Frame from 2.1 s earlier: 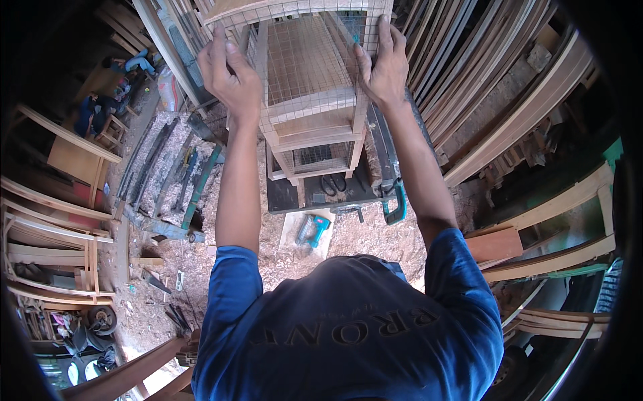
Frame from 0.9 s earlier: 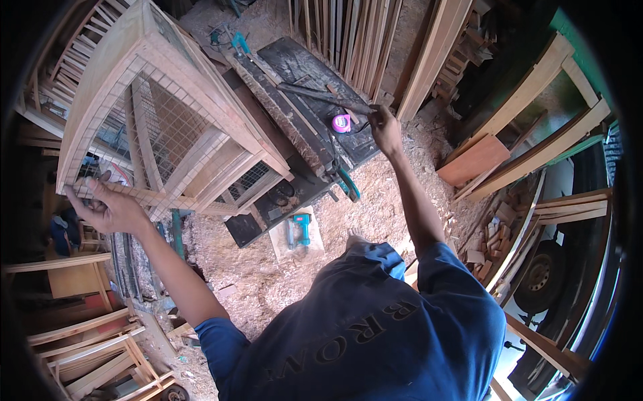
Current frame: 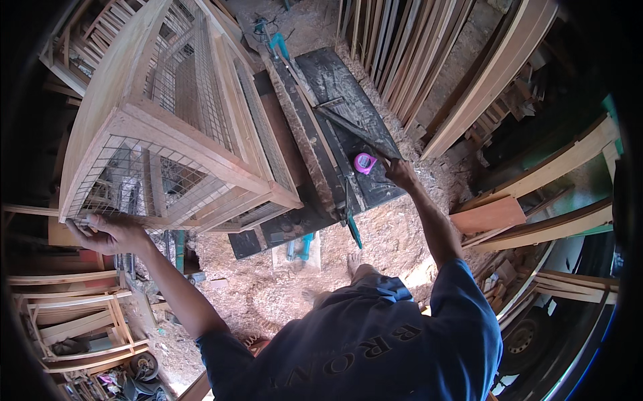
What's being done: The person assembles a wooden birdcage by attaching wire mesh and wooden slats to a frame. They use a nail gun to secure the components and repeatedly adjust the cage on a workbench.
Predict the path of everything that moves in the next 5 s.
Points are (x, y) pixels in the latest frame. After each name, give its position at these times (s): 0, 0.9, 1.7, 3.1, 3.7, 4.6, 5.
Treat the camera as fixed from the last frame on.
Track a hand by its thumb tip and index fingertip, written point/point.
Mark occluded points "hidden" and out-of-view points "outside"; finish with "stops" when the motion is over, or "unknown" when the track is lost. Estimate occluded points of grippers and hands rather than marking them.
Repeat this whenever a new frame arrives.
wooden birdcage frame with wire mesh: (176, 135) (138, 193) (122, 214) (122, 207) (122, 206) (158, 214) (188, 198)
short reddish wooden slat: (370, 142) hidden (92, 197) (107, 154) (96, 163) (100, 160) (103, 157)
left hand: (88, 219)/(69, 221) (100, 194)/(76, 200) (107, 189)/(78, 199) (102, 192)/(80, 198) (107, 187)/(86, 195) (98, 188)/(70, 202) (97, 193)/(68, 202)
right hand: (386, 169)/(389, 162) (176, 224)/(119, 207) (101, 221)/(73, 220) (115, 183)/(85, 190) (90, 206)/(62, 212) (162, 247)/(136, 247) (228, 213)/(205, 195)

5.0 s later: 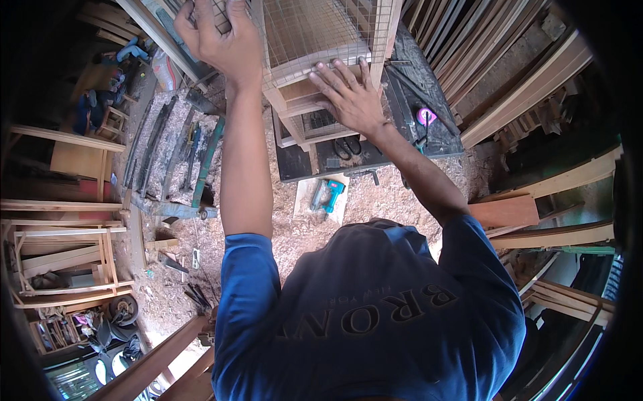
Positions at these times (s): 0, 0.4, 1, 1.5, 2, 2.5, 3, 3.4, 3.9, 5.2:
wooden birdcage frame with wire mesh: (320, 55) (323, 79) (318, 20) (300, 10) outside outside outside outside (307, 15) (315, 45)
right hand: (319, 105)/(309, 77) (318, 101)/(307, 75) (392, 13)/outside outside outside outside outside outside outside outside

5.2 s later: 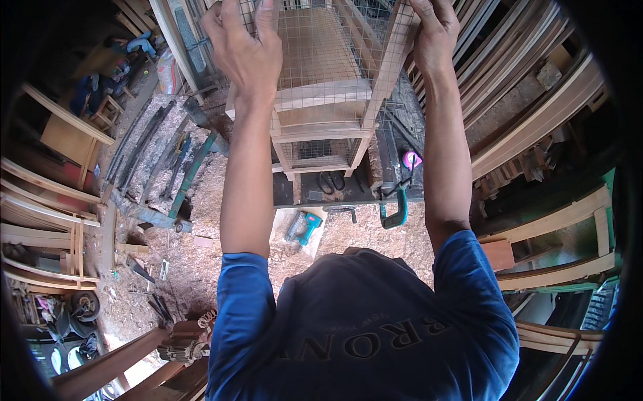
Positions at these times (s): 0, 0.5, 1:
left hand: (267, 1)/outside (249, 0)/outside outside

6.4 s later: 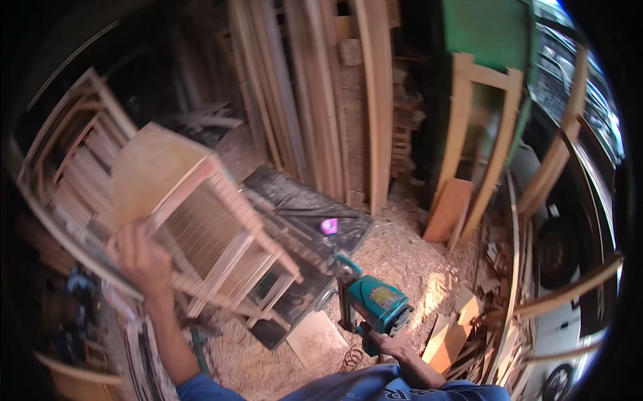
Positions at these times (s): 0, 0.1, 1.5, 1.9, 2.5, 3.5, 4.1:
wooden birdcage frame with wire mesh: (201, 226) (188, 231) (165, 226) (174, 225) (190, 232) (183, 224) (185, 223)
teal pneumatic nail gun: (370, 303) (353, 299) (285, 240) (265, 283) (334, 284) (300, 280) (343, 273)
left hand: (141, 237)/(147, 228) (149, 235)/(154, 229) (152, 221)/(155, 214) (150, 225)/(151, 214) (148, 223)/(151, 214) (149, 220)/(151, 210) (148, 229)/(155, 204)
right hand: (361, 337)/(360, 323) (342, 330)/(334, 318) (305, 244)/(281, 226) (275, 287)/(262, 274) (352, 285)/(347, 287) (287, 277)/(290, 279) (356, 270)/(347, 270)

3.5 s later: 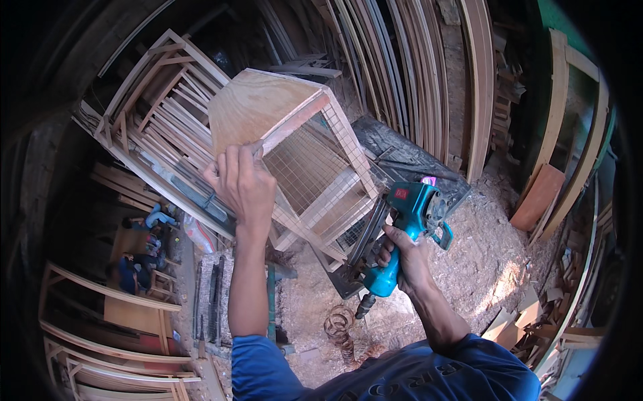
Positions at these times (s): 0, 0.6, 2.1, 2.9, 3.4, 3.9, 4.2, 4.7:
wooden birdcage frame with wire mesh: (291, 160) (292, 156) (283, 165) (243, 229) (248, 246) (211, 236) (203, 232) (209, 236)
short reddish wooden slat: (291, 124) (292, 123) (294, 121) (269, 144) stops
teal pneumatic nail gun: (400, 233) (443, 233) (367, 161) (418, 296) (403, 249) (295, 222) (294, 214) (299, 215)
left hand: (254, 154)/(258, 144) (252, 163)/(263, 139) (253, 164)/(265, 138) (242, 175)/(227, 173) (242, 170)/(231, 170) (242, 171)/(235, 173) (241, 171)/(236, 173) (241, 170)/(233, 168)
right hand: (387, 227)/(389, 230) (456, 233)/(448, 231) (352, 180)/(353, 167) (418, 318)/(411, 304) (377, 291)/(384, 294) (289, 246)/(285, 231) (289, 245)/(287, 232) (294, 244)/(289, 224)

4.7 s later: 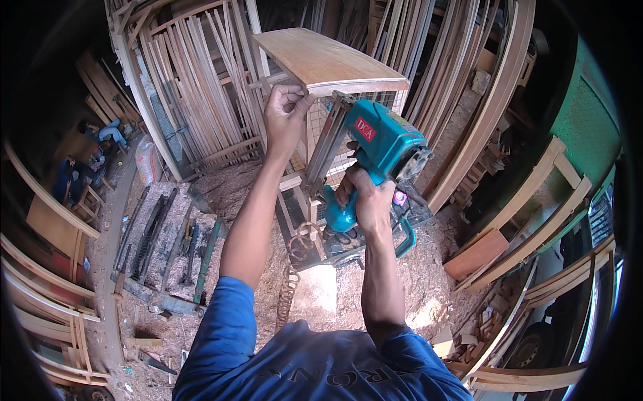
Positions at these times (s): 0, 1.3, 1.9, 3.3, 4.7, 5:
wooden birdcage frame with wire mesh: (327, 115) (348, 126) (348, 126) (351, 141) (340, 124) (322, 129)
teal pneumatic nail gun: (367, 150) (380, 149) (429, 299) (461, 278) (444, 216) (412, 188)
left hand: (314, 95)/(300, 90) (306, 241)/(313, 235) (323, 234)/(325, 229) (323, 174)/(314, 175) (320, 180)/(312, 173) (319, 189)/(311, 178)
right hand: (350, 173)/(349, 156) (377, 149)/(376, 137) (425, 296)/(426, 295) (460, 271)/(461, 275) (446, 215)/(446, 218) (416, 185)/(413, 186)

